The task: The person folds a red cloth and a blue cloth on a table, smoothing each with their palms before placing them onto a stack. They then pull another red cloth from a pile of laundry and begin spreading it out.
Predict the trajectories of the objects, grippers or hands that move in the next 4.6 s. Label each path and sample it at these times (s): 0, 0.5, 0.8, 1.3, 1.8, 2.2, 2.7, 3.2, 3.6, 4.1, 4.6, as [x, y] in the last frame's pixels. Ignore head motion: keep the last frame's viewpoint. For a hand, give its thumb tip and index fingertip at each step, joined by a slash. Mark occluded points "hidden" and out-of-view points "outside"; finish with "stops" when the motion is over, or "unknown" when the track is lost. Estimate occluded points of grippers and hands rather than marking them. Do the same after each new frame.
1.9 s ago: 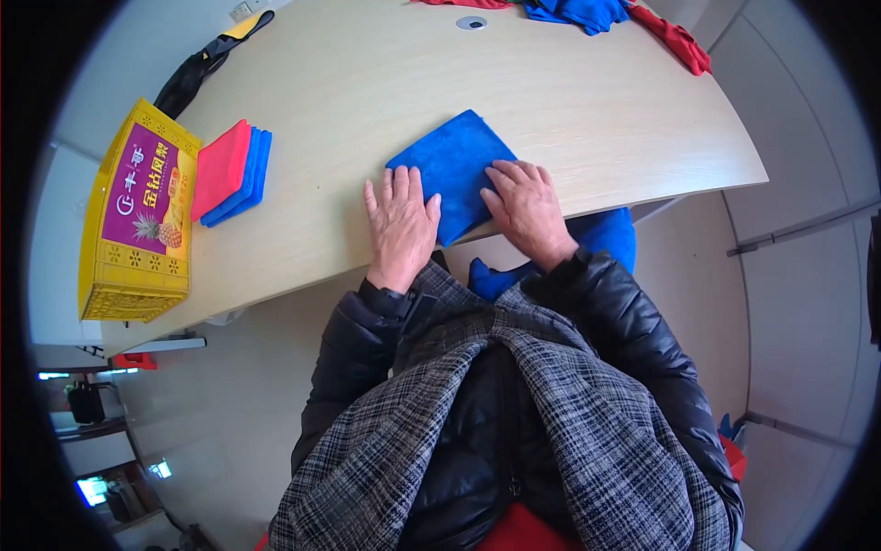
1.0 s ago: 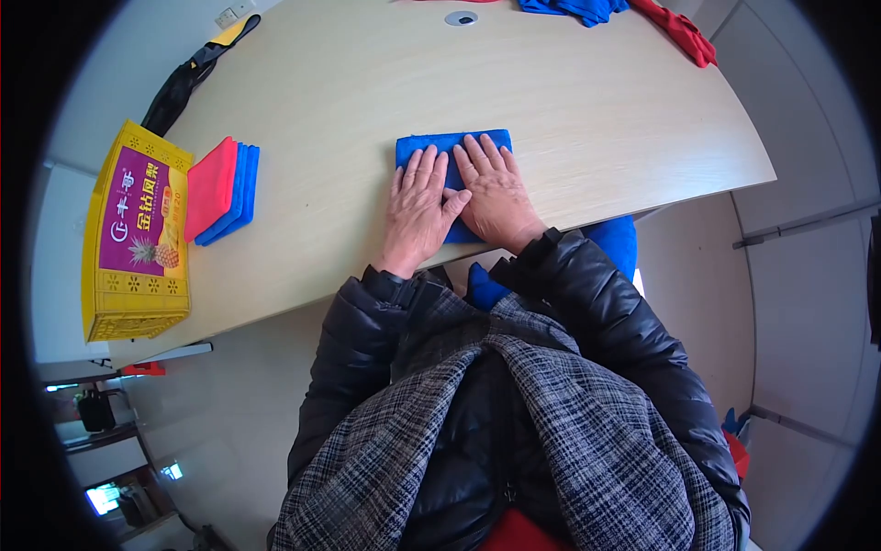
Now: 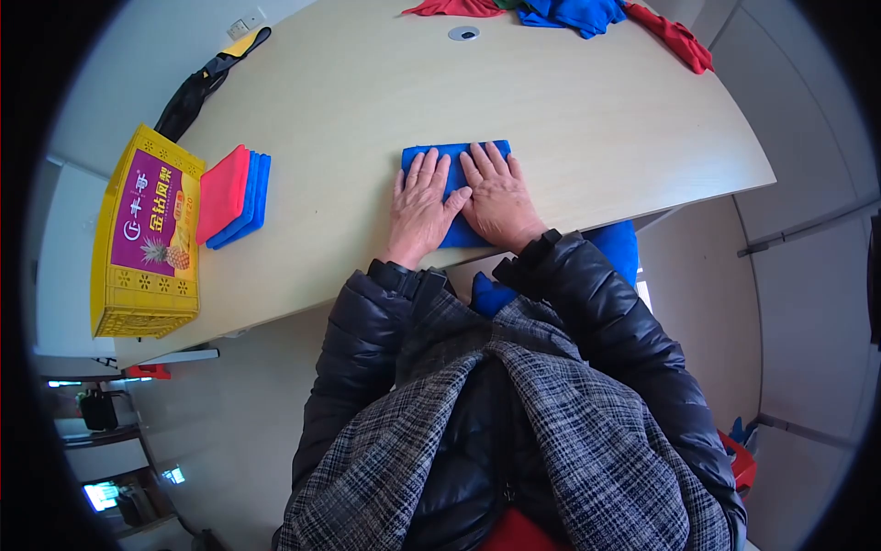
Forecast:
left hand: [469, 192]/[443, 156] [467, 209]/[440, 170] stops
right hand: [461, 189]/[467, 151] [455, 197]/[457, 157] [452, 199]/[450, 180] [500, 368]/[456, 335] [541, 391]/[500, 361] [538, 363]/[495, 342] [476, 340]/[446, 330] [428, 199]/[421, 189] [450, 196]/[457, 161] [455, 185]/[458, 148] [456, 192]/[462, 153]

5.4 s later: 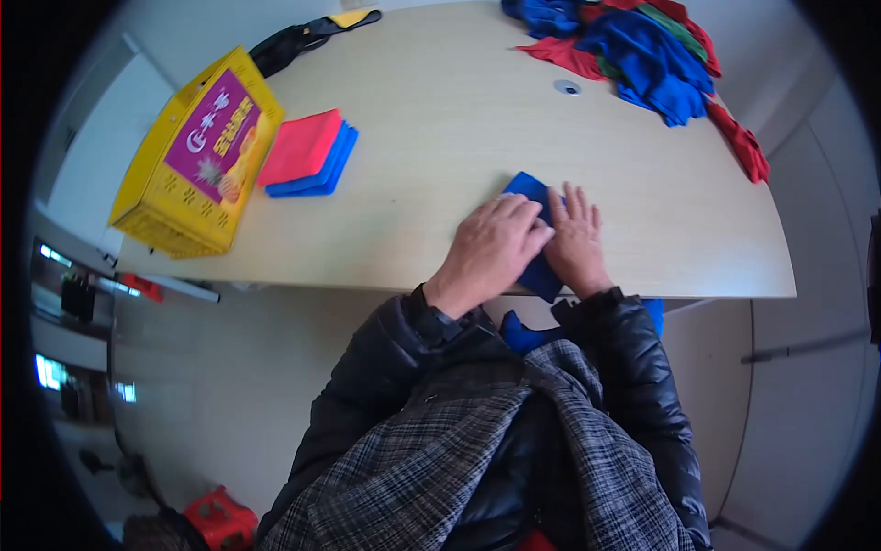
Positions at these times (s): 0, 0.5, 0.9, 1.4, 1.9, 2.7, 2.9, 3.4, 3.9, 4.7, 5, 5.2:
left hand: [553, 244]/[543, 213] [532, 239]/[525, 195] [510, 224]/[500, 187] [503, 241]/[498, 204] [477, 245]/[466, 211] [499, 250]/[490, 215] [504, 252]/[496, 216] [501, 253]/[504, 223] [592, 530]/[618, 504] [511, 251]/[521, 220] [510, 242]/[508, 207] [509, 245]/[506, 208]
right hand: [539, 222]/[555, 189] [542, 224]/[560, 193] [533, 246]/[551, 212] [520, 226]/[533, 194] [550, 226]/[567, 194] [546, 235]/[559, 203] [524, 234]/[536, 200] [540, 241]/[553, 209] [544, 242]/[554, 213] [545, 242]/[555, 211] [520, 223]/[530, 189] [521, 222]/[534, 191]

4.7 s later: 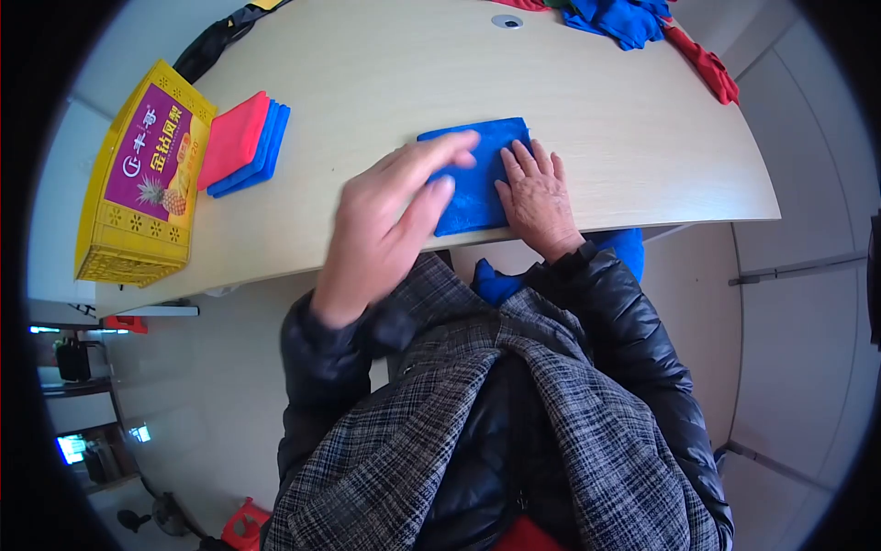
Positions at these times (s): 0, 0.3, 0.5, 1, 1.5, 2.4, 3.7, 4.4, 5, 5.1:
left hand: [444, 198]/[452, 159] [461, 189]/[452, 151] [460, 192]/[450, 152] [460, 191]/[449, 151] [458, 191]/[450, 156] [473, 186]/[455, 147] [476, 206]/[456, 163] [452, 218]/[443, 191] [486, 196]/[465, 153] [480, 193]/[460, 154]
right hand: [499, 182]/[506, 147] [467, 166]/[474, 127] [470, 165]/[480, 129] [491, 165]/[506, 128] [506, 220]/[512, 180] [475, 167]/[478, 131] [505, 168]/[512, 135] [501, 178]/[505, 147] [491, 164]/[502, 127] [498, 158]/[510, 123]

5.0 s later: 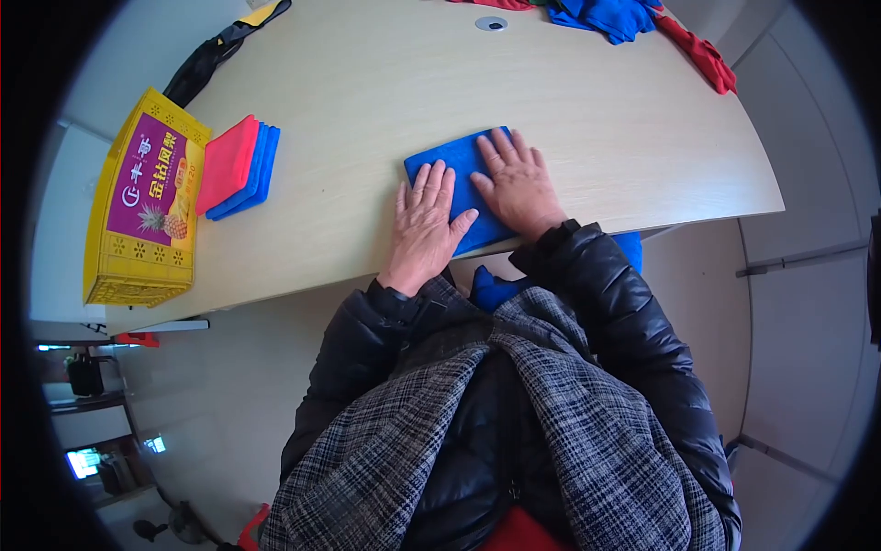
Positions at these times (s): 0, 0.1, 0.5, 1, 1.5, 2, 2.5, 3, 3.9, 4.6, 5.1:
folded blue cloth: [468, 191] [468, 191] [431, 237] [289, 262] [215, 151] [218, 160] stops
red cloth: [702, 54] [702, 54] [702, 54] [702, 54] [702, 54] [702, 54] [702, 54] [702, 54] [683, 76] [607, 113] [607, 113]
left hand: [470, 213]/[447, 171] [464, 211]/[442, 172] [392, 281]/[402, 276] [262, 260]/[270, 242] [190, 160]/[198, 157] [220, 177]/[238, 175] [428, 150]/[410, 108] [466, 132]/[446, 85] [479, 123]/[453, 78] unknown
right hand: [475, 179]/[484, 140] [481, 173]/[493, 134] [441, 212]/[443, 168] [479, 214]/[479, 176] [489, 207]/[494, 172] [496, 206]/[500, 176] [657, 123]/[652, 115] [707, 93]/[726, 94] [662, 99]/[660, 98] [564, 9]/outside [625, 18]/[628, 12]

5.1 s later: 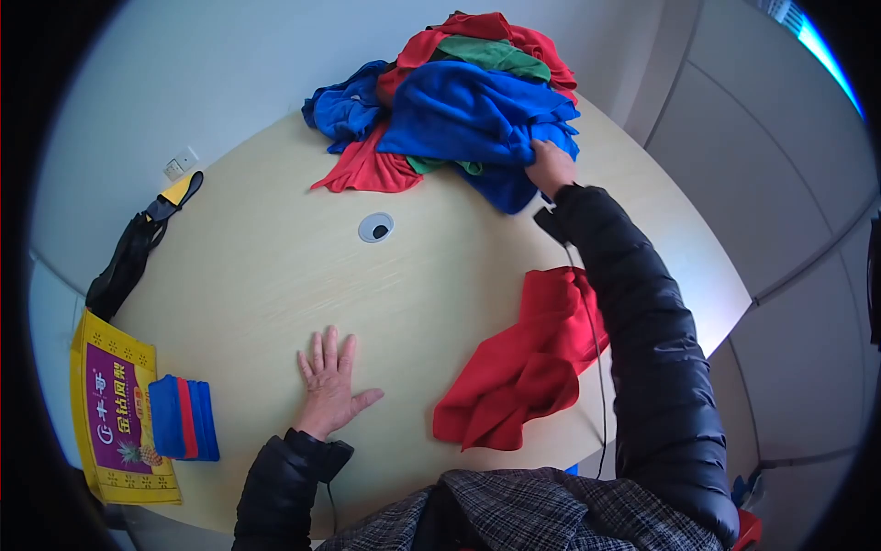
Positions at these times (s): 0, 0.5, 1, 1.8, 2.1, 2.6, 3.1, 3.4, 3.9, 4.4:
blue cloth: [520, 163] [631, 237] [682, 283] stops
blue cloth: [461, 110] [461, 110] [464, 122] [624, 225] stops
green cloth: [429, 164] [429, 164] [429, 164] [623, 317] [634, 322] stops
red cloth: [368, 168] [368, 168] [368, 168] [368, 168] [368, 168] [368, 168] [382, 195] [441, 287] [471, 338] [471, 338]
bunch of brown, red and green cloths: [479, 50] [479, 50] [479, 50] [479, 50] [479, 50] [456, 90] [457, 94] [482, 136] [517, 191] [517, 191]
right hand: [532, 162]/[535, 149] [695, 211]/[693, 185] [457, 168]/[479, 129] [687, 188]/[684, 169] [503, 140]/[502, 129] [411, 161]/[416, 132] [463, 162]/[459, 159] [562, 231]/[552, 226] [697, 328]/[702, 302] [593, 432]/[623, 385]

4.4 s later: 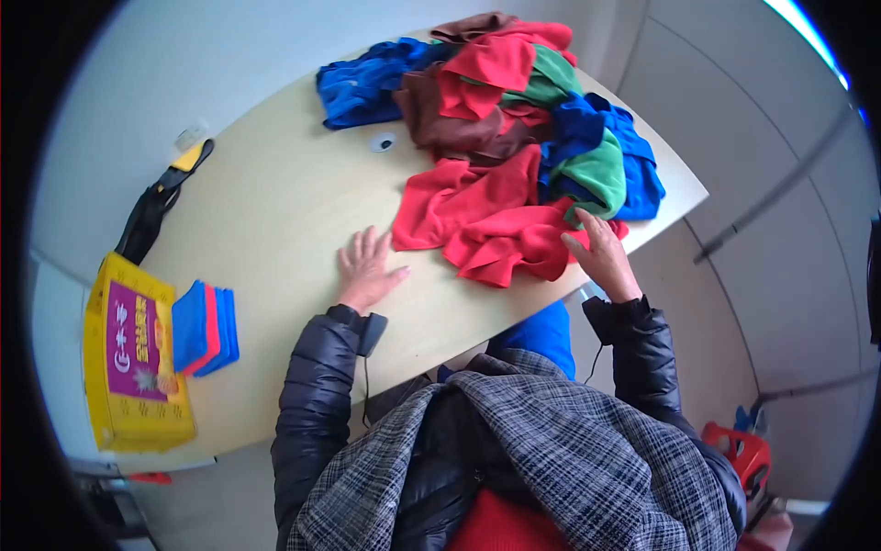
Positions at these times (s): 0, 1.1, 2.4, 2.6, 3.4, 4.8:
red cloth: [520, 241] [532, 242] [319, 284] [328, 296] [337, 295] [353, 262]
red cloth: [461, 196] [461, 196] [487, 173] [522, 141] [498, 183] [498, 183]
left hand: [406, 271]/[383, 232] [485, 251]/[477, 235] [251, 244]/[260, 236] [263, 266]/[271, 259] [276, 266]/[289, 255] [306, 322]/[299, 318]
right hand: [563, 244]/[579, 208] [534, 302]/[534, 299] [520, 136]/[516, 130] [580, 68]/[569, 62] [350, 311]/[324, 281] [326, 196]/[316, 190]

